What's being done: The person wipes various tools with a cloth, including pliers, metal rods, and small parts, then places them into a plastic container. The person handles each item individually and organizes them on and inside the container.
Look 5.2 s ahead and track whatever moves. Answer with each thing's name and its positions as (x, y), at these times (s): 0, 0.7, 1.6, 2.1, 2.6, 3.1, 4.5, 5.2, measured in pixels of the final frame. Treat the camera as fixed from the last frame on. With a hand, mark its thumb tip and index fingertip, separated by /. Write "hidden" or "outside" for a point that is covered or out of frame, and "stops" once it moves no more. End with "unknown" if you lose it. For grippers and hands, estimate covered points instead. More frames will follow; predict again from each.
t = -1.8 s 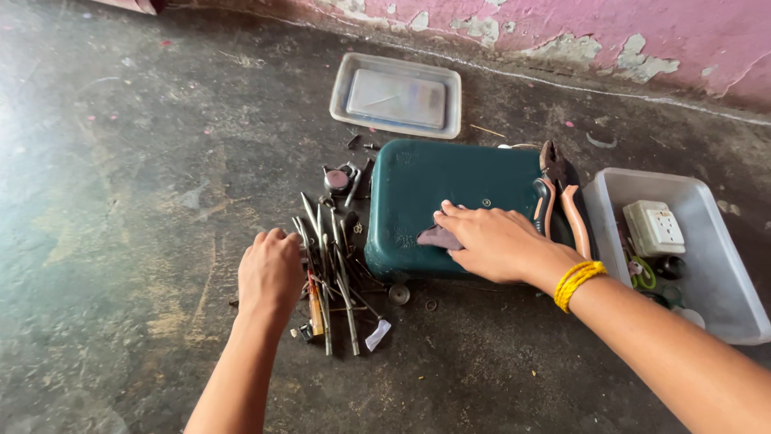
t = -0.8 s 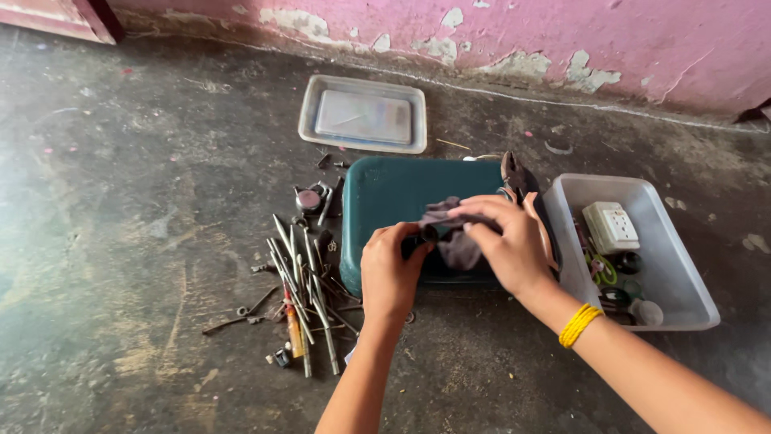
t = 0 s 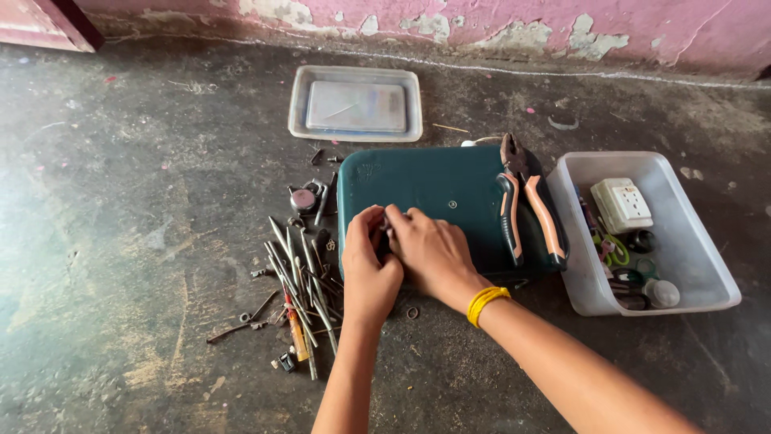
dark purple cloth: (388, 235) (421, 236) (451, 204) (451, 204) (451, 204) (451, 204) (451, 204) (431, 198)
small metal socket piece: (405, 232) (397, 227) (434, 216) (677, 231) (664, 243) (661, 246) hidden (648, 257)
left hand: (386, 257)/(380, 209) (422, 246)/(403, 228) (432, 239)/(414, 215) (496, 244)/(420, 203) (498, 243)/(429, 203) (497, 247)/(430, 201) (494, 260)/(431, 198) (424, 225)/(410, 210)
right hand: (399, 235)/(398, 213) (407, 224)/(399, 224) (433, 221)/(428, 207) (673, 242)/(664, 219) (658, 254)/(655, 237) (649, 256)/(655, 240) (638, 258)/(646, 252) (439, 250)/(432, 222)

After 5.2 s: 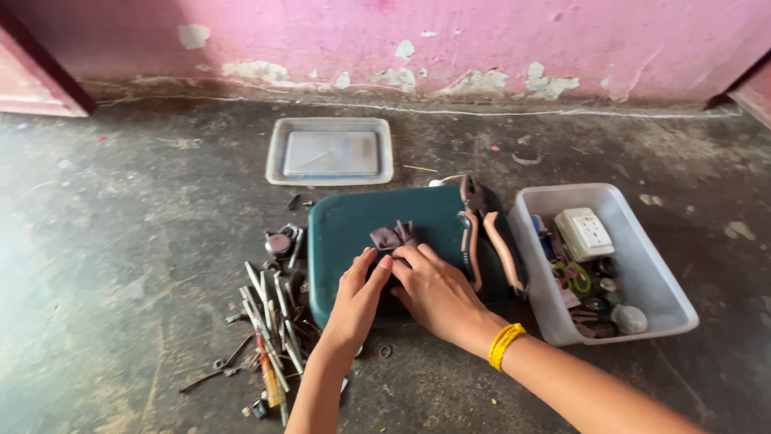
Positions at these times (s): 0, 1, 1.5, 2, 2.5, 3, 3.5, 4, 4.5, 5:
dark purple cloth: (394, 237) (367, 223) (330, 227) (409, 267) (389, 246) (399, 223) (418, 251) (395, 241) stops
round metal padlock: (278, 242) (278, 242) (276, 237) (347, 283) (387, 276) (406, 272) (402, 257) (571, 234) (611, 319) (604, 328)
left hand: (386, 265)/(376, 249) (254, 280)/(250, 272) (271, 254)/(266, 238) (324, 277)/(352, 270) (383, 276)/(403, 281) (420, 293)/(392, 245) (420, 276)/(375, 235) (459, 291)/(430, 229) (438, 311)/(417, 256) (417, 306)/(417, 256)
right hand: (399, 289)/(392, 262) (383, 253)/(365, 221) (348, 249)/(329, 227) (412, 278)/(403, 247) (402, 243)/(382, 228) (414, 231)/(408, 217) (422, 226)/(428, 196) (572, 243)/(562, 215) (619, 322)/(598, 306) (537, 234)/(526, 227)

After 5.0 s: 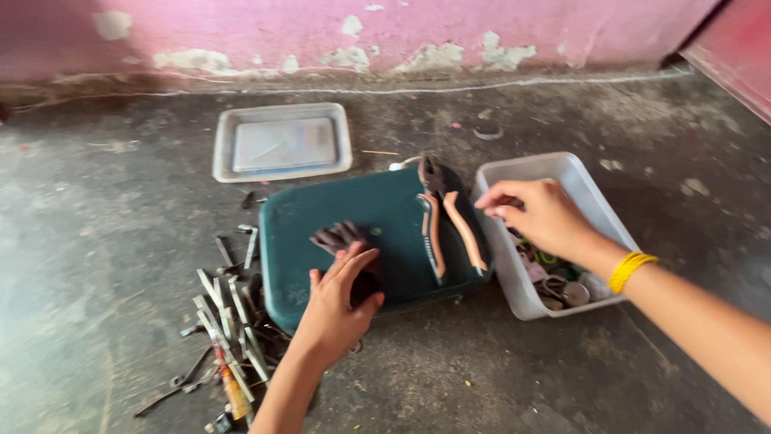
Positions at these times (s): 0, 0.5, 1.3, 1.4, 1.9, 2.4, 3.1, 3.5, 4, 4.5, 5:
dark purple cloth: (343, 241) (306, 253) (290, 248) (291, 250) (338, 279) (245, 311) (310, 300) (380, 196) (304, 210) (321, 217) (387, 159)
long pointed metal rod: (223, 382) (223, 382) (201, 352) (177, 338) (168, 325) (169, 308) (305, 300) (335, 252) (315, 226) (331, 218) (386, 222)
left hand: (378, 297)/(374, 245) (193, 325)/(191, 312) (184, 280)/(189, 282) (158, 267)/(174, 273) (105, 237)/(134, 245) (126, 252)/(73, 215) (314, 305)/(290, 298) (294, 304)/(289, 303) (320, 272)/(317, 264) (333, 255)/(334, 257) (377, 261)/(375, 265)
right hand: (496, 210)/(485, 203) (329, 284)/(317, 270) (327, 277)/(314, 260) (326, 276)/(310, 258) (350, 279)/(329, 254) (259, 317)/(261, 308) (327, 270)/(323, 266) (396, 202)/(401, 192) (318, 192)/(313, 218) (336, 184)/(322, 218) (407, 139)/(390, 164)

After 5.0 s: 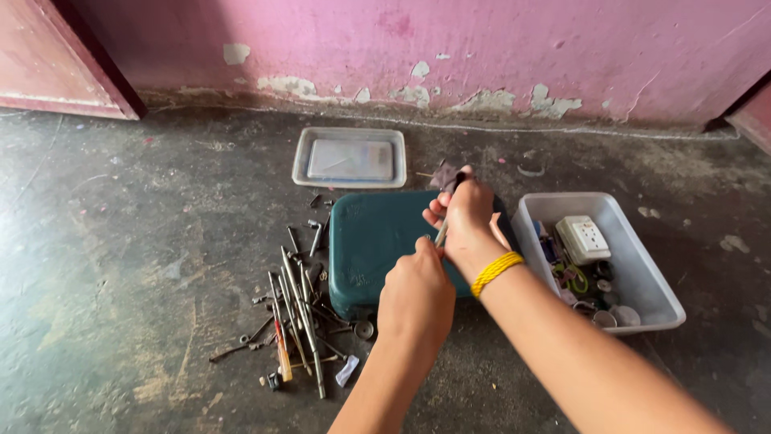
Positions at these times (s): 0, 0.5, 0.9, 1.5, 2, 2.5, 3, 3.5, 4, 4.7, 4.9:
dark purple cloth: (447, 180) (464, 196) (494, 199) (454, 181) (393, 217) (396, 234) (501, 169) (401, 222) (392, 249) (421, 215) (392, 264)
long pointed metal rod: (443, 229) (454, 236) (444, 226) (445, 224) (383, 218) (398, 233) (404, 224) (373, 202) (358, 187) (324, 217) (323, 229)
left hand: (433, 259)/(429, 264) (446, 260)/(432, 273) (431, 258)/(421, 272) (432, 253)/(423, 270) (377, 283)/(386, 255) (390, 249)/(371, 242) (375, 274)/(377, 250) (381, 236)/(367, 237) (370, 226)/(376, 252) (343, 245)/(347, 263) (340, 261)/(342, 273)
right hand: (465, 166)/(448, 185) (474, 195)/(457, 202) (505, 193)/(486, 199) (469, 170)/(448, 185) (391, 235)/(404, 233) (405, 222)/(409, 220) (509, 181)/(518, 174) (416, 232)/(396, 229) (438, 234)/(433, 226) (442, 201)/(462, 204) (426, 253)/(421, 234)

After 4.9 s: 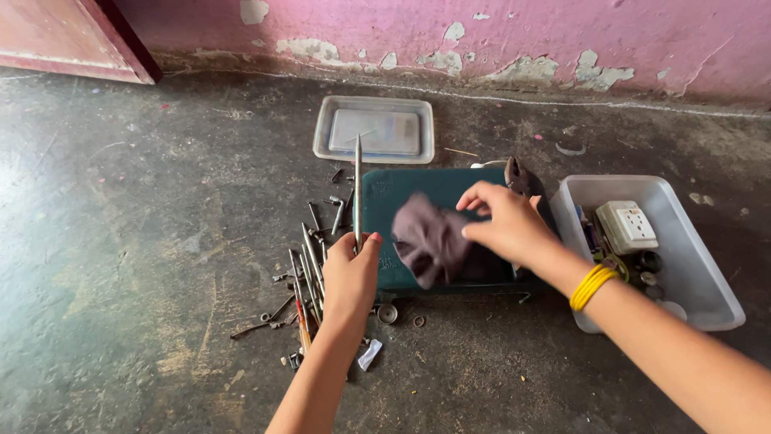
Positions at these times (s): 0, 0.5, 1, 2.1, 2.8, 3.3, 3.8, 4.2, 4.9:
dark purple cloth: (429, 239) (443, 234) (407, 162) (463, 222) (360, 268) (411, 216) (518, 166) (485, 167) (504, 172)
long pointed metal rod: (358, 199) (380, 205) (350, 174) (354, 179) (327, 196) (423, 193) (485, 225) (469, 215) (485, 220)
left hand: (375, 234)/(376, 246) (373, 242)/(371, 250) (349, 215)/(357, 223) (349, 229)/(355, 238) (331, 234)/(340, 240) (422, 229)/(427, 217) (469, 262)/(463, 260) (459, 261)/(450, 263) (478, 255)/(472, 263)
right hand: (468, 228)/(463, 207) (461, 239)/(452, 229) (388, 186)/(410, 153) (437, 250)/(470, 209) (379, 290)/(358, 293) (426, 212)/(411, 203) (504, 156)/(502, 159) (486, 164)/(482, 166) (503, 162)/(496, 166)

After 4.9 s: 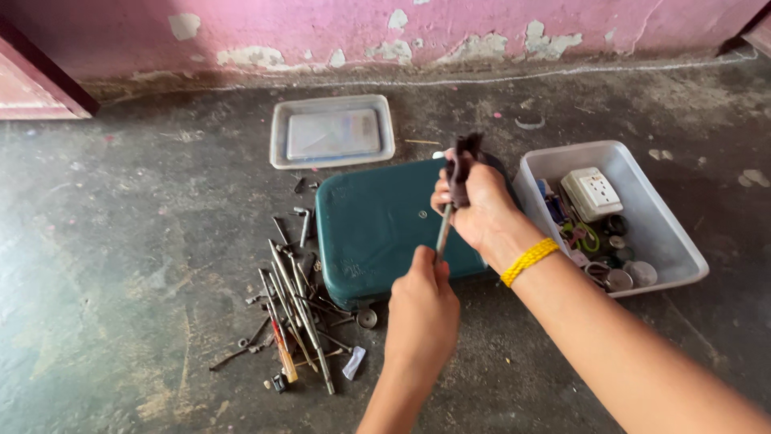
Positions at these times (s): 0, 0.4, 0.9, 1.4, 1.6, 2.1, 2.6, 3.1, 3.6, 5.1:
dark purple cloth: (461, 168) (518, 132) (434, 189) (377, 263) (381, 253) (437, 244) (415, 225) (419, 214) (425, 214) (366, 281)
long pointed metal rod: (447, 221) (442, 253) (410, 255) (408, 229) (417, 237) (409, 169) (347, 197) (416, 228) (393, 269) (464, 227)
left hand: (440, 261)/(437, 268) (417, 301)/(408, 296) (374, 315)/(364, 310) (372, 278)/(363, 271) (381, 282)/(368, 282) (392, 189)/(317, 164) (351, 240)/(361, 244) (406, 256)/(401, 258) (361, 276)/(370, 262) (297, 307)/(297, 302)
right hand: (459, 158)/(452, 163) (517, 112)/(504, 132) (445, 184)/(462, 201) (384, 256)/(391, 243) (386, 258)/(403, 240) (450, 198)/(441, 234) (434, 199)/(414, 204) (426, 185)/(418, 199) (417, 221)/(418, 209) (391, 283)/(369, 248)

